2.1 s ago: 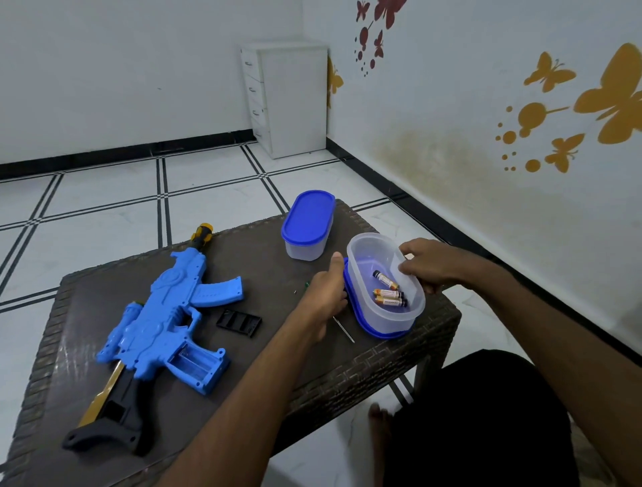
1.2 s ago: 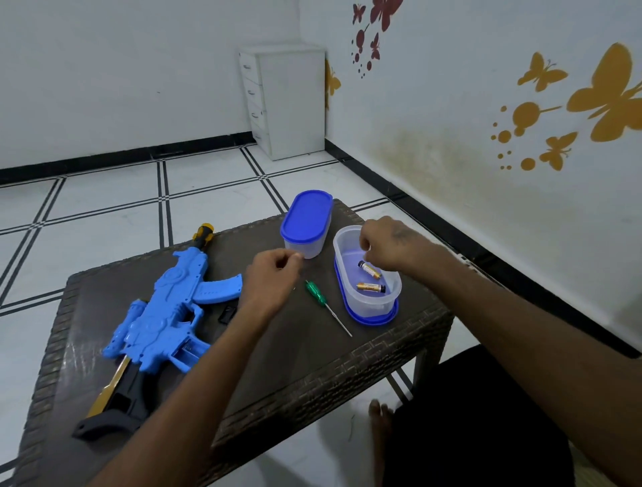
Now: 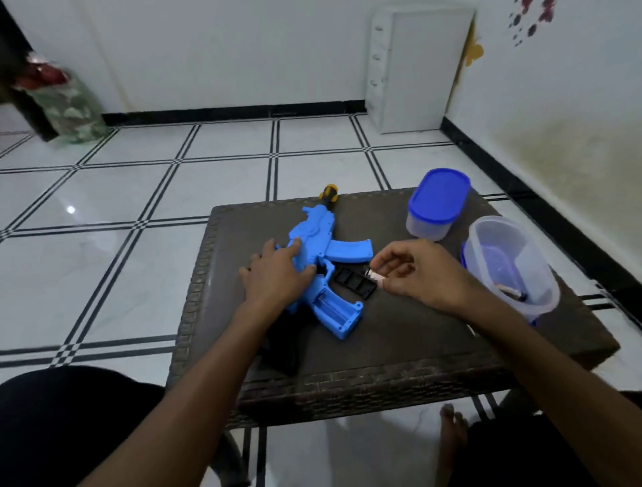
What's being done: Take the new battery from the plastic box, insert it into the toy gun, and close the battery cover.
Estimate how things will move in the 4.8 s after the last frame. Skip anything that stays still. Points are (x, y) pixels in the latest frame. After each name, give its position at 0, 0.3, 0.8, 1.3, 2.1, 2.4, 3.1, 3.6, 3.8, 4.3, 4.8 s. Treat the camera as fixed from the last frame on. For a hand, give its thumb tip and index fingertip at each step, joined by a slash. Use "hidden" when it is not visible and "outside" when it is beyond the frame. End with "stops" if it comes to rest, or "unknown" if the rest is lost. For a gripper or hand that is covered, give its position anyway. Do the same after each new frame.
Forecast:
white and orange AA battery: (375, 276) (344, 296) (329, 305) (330, 307) (336, 310) stops
white and orange AA battery: (512, 292) (512, 292) (512, 292) (512, 292) (512, 292) (503, 290) (438, 252) (336, 290) (331, 291) (330, 297) (336, 289)
left hand: (313, 264)/(298, 235) (314, 265)/(295, 238) (313, 264)/(294, 236) (313, 264)/(293, 235) (313, 267)/(297, 238) (386, 269)/(387, 249) (346, 259)/(344, 242) (316, 274)/(296, 245) stops
right hand: (380, 286)/(371, 270) (350, 305)/(350, 296) (331, 320)/(338, 310) (337, 317)/(335, 289) (486, 259)/(473, 254) (505, 287)/(492, 272) (438, 256)/(426, 247) (336, 290)/(334, 275) (331, 290)/(326, 277) (328, 301)/(332, 286) (332, 297)/(329, 278)

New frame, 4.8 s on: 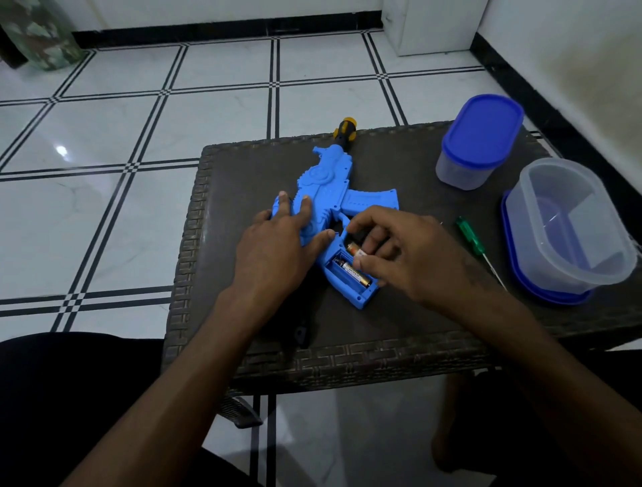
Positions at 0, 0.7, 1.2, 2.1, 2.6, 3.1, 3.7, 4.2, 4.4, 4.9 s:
white and orange AA battery: (358, 252) (340, 274) (336, 262) hidden hidden hidden hidden hidden hidden hidden
white and orange AA battery: hidden hidden hidden hidden (563, 198) (351, 263) (334, 269) (344, 276) stops
left hand: (330, 230)/(308, 192) (330, 229)/(309, 193) (326, 230)/(307, 195) (528, 255)/(542, 233) (417, 211)/(421, 198) (327, 240)/(310, 208) (325, 236)/(308, 204) (327, 239)/(308, 207) (338, 246)/(310, 208) (336, 252)/(299, 208)
right hand: (352, 260)/(349, 237) (352, 277)/(334, 269) (334, 267)/(334, 244) (539, 262)/(532, 242) (551, 171)/(569, 161) (341, 250)/(352, 237) (333, 268)/(324, 266) (357, 259)/(343, 254) (424, 225)/(404, 222) (379, 253)/(377, 233)

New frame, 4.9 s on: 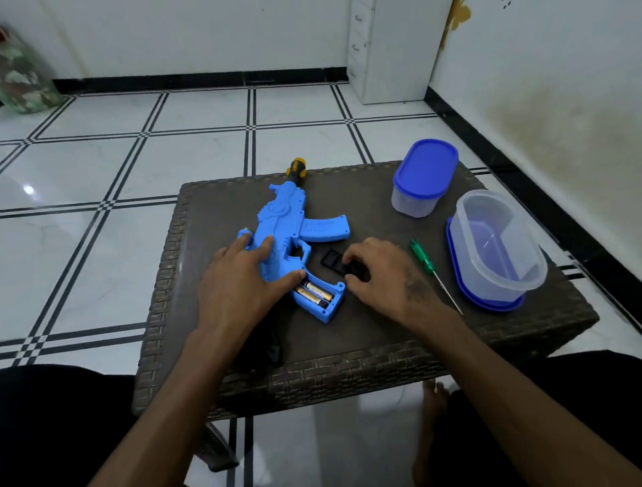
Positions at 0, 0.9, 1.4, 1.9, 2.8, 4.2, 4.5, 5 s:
black battery cover: (342, 264) (354, 267) (320, 288) (316, 286) (315, 285) (316, 286) (315, 285) (319, 288)
left hand: (304, 273)/(270, 236) (296, 276)/(270, 231) (295, 277)/(271, 230) stops
right hand: (344, 273)/(341, 256) (351, 277)/(350, 256) (331, 303)/(326, 282) (319, 305)/(323, 285) (316, 310)/(321, 285) (335, 310)/(323, 285) (331, 304)/(328, 287) (337, 307)/(333, 292)

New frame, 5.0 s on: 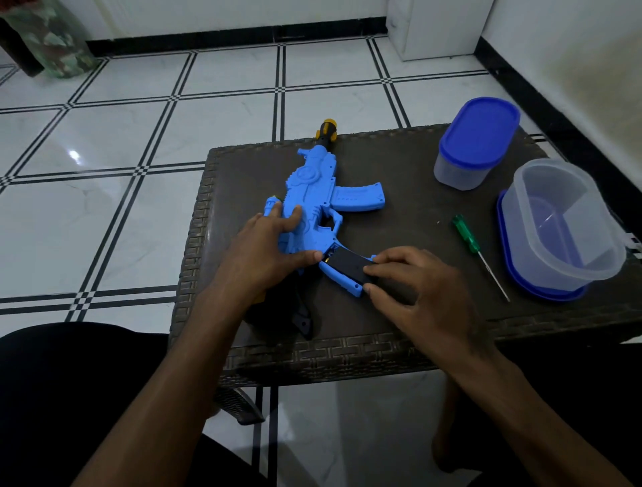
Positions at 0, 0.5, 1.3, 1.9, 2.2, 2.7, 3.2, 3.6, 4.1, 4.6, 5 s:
right hand: (370, 286)/(365, 270) (363, 283)/(362, 270) (370, 277)/(363, 257) (365, 271)/(364, 259) (367, 273)/(358, 256) (380, 275)/(334, 258) (387, 280)/(330, 248) (371, 273)/(331, 253) (382, 268)/(359, 234) (447, 214)/(438, 197) (439, 220)/(441, 222)

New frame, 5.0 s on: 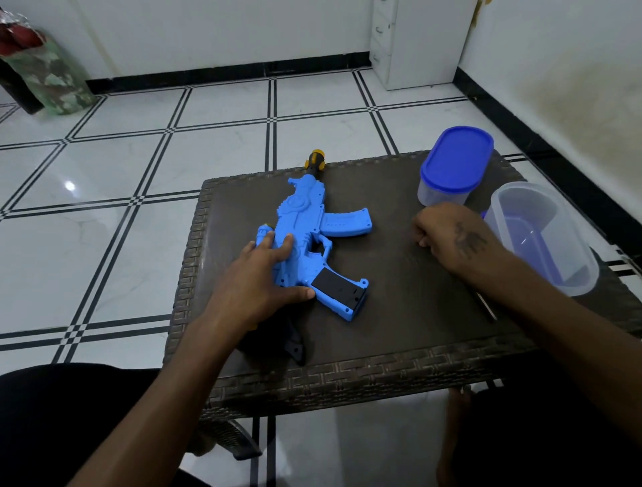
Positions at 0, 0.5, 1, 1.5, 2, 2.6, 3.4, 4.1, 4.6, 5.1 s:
green-handled screwdriver: (481, 299) (481, 299) (481, 299) (481, 299) (481, 299) (481, 299) (481, 299) (445, 261) (429, 245) (418, 214)
tiny metal screw: (418, 243) (410, 248) (402, 253) (393, 259) (389, 256) (352, 290) (355, 298) (357, 289) stops
left hand: (315, 293)/(292, 228) (316, 293)/(291, 228) (315, 292)/(292, 228) (315, 291)/(291, 228) (315, 291)/(291, 228) (314, 290)/(291, 227) (314, 291)/(291, 228) (315, 290)/(291, 228) (315, 289)/(290, 227) (330, 260)/(299, 218)
right hand: (425, 241)/(426, 243) (427, 239)/(424, 236) (413, 232)/(410, 225) (395, 259)/(388, 257) (391, 257)/(384, 253) (360, 295)/(344, 286) (364, 298)/(351, 288) (404, 256)/(410, 230) (426, 251)/(419, 216) (404, 218)/(404, 193)

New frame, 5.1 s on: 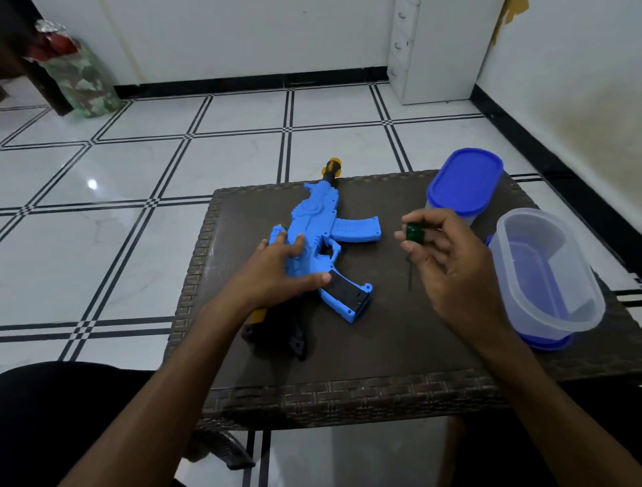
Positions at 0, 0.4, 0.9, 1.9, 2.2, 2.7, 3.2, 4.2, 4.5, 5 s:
green-handled screwdriver: (412, 246) (387, 262) (384, 262) (380, 264) (375, 262) (368, 261) (369, 262) (362, 265) (364, 266) (370, 266)
left hand: (330, 278)/(303, 233) (347, 288)/(306, 230) stops
right hand: (405, 242)/(405, 218) (394, 244)/(405, 217) (387, 249)/(398, 223) (384, 252)/(390, 225) (384, 246)/(369, 210) (371, 241)/(353, 214) (377, 243)/(353, 215) (365, 245)/(349, 216) (370, 247)/(350, 217) (381, 250)/(353, 220)

